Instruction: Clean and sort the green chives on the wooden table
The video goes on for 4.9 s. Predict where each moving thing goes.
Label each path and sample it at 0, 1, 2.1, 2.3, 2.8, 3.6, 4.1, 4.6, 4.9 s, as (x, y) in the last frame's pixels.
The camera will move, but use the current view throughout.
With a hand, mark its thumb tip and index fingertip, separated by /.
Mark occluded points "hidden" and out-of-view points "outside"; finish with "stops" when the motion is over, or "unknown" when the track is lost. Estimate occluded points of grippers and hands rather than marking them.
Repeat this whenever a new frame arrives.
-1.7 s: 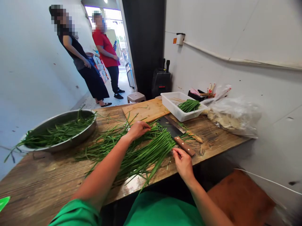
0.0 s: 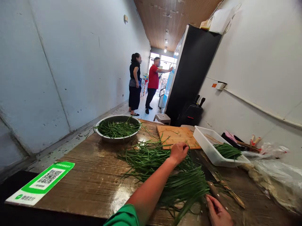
left hand: (188, 147)/(189, 148) (199, 162)/(198, 163) (199, 162)/(199, 163) (200, 162)/(200, 163) (200, 162)/(201, 163) (191, 166)/(191, 166) (195, 158)/(194, 158) (202, 164)/(202, 164) (203, 164)/(202, 164)
right hand: (206, 198)/(205, 197) (213, 193)/(207, 190) (213, 192)/(208, 189) (213, 192)/(208, 189) (213, 192)/(207, 189) (219, 210)/(215, 205) (216, 197)/(210, 193) stops

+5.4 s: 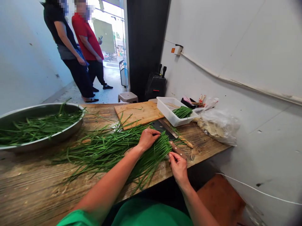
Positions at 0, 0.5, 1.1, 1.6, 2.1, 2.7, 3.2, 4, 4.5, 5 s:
left hand: (159, 135)/(161, 134) (145, 127)/(148, 126) (144, 132)/(143, 132) (148, 128)/(148, 131) (160, 133)/(161, 133) (161, 133)/(162, 133) (161, 136)/(163, 135) (149, 135)/(148, 136) (147, 132)/(146, 134) unknown

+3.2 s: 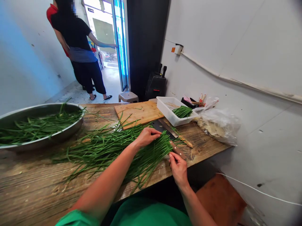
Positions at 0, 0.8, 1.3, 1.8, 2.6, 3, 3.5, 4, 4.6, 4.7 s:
left hand: (161, 136)/(162, 135) (148, 135)/(147, 135) (146, 132)/(146, 134) unknown

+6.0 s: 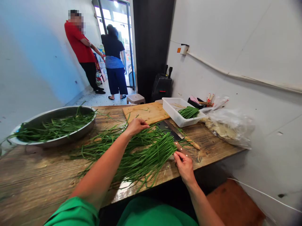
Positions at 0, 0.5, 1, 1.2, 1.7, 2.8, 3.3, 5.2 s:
left hand: (149, 127)/(147, 127) (162, 131)/(161, 134) (164, 134)/(164, 133) (164, 134)/(164, 134) (163, 134)/(164, 134) (150, 135)/(151, 133) (152, 129)/(152, 130) (152, 128)/(154, 126)

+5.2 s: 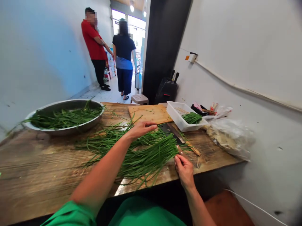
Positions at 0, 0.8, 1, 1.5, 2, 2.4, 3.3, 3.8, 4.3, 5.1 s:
bunch of green chives on a bamboo skewer: (152, 157) (119, 145) (110, 134) (84, 76) (26, 67) outside (130, 121) (132, 119) (135, 123) (135, 124)
cleaver with wooden handle: (174, 138) (174, 138) (174, 138) (174, 138) (174, 138) (174, 138) (171, 135) (180, 129) (156, 105) (151, 108)
left hand: (158, 128)/(159, 127) (115, 130)/(122, 133) (110, 120)/(116, 125) (87, 77)/(106, 87) outside/(28, 140) outside/(46, 80) (146, 111)/(144, 115) (147, 114)/(140, 108) (147, 116)/(146, 111) unknown
right hand: (176, 157)/(173, 156) (136, 142)/(134, 149) (130, 132)/(128, 139) (111, 66)/(110, 77) (63, 60)/(61, 67) (27, 62)/(28, 73) (179, 151)/(181, 143) (185, 140)/(187, 143) (160, 111)/(162, 115) (158, 112)/(160, 114)

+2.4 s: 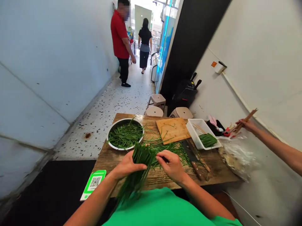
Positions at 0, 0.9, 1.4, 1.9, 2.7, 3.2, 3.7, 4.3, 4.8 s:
bunch of green chives on a bamboo skewer: (138, 169) (165, 140) (165, 138) (167, 140) (166, 140) (166, 140) (166, 139) (206, 119) (185, 125)
cleaver with wooden handle: (191, 156) (191, 154) (201, 157) (183, 131) (178, 130) (178, 128) (188, 133) (221, 147) (223, 151)
left hand: (148, 168)/(150, 149) (175, 131)/(173, 133) (175, 133)/(169, 125) (174, 133)/(173, 128) unknown
right hand: (158, 158)/(156, 159) (198, 166)/(199, 159) (205, 164)/(205, 165) (188, 136)/(188, 139) (184, 133)/(185, 134) (183, 132)/(184, 134) (194, 139)/(192, 141) (223, 155)/(220, 160) (223, 159)/(220, 165)

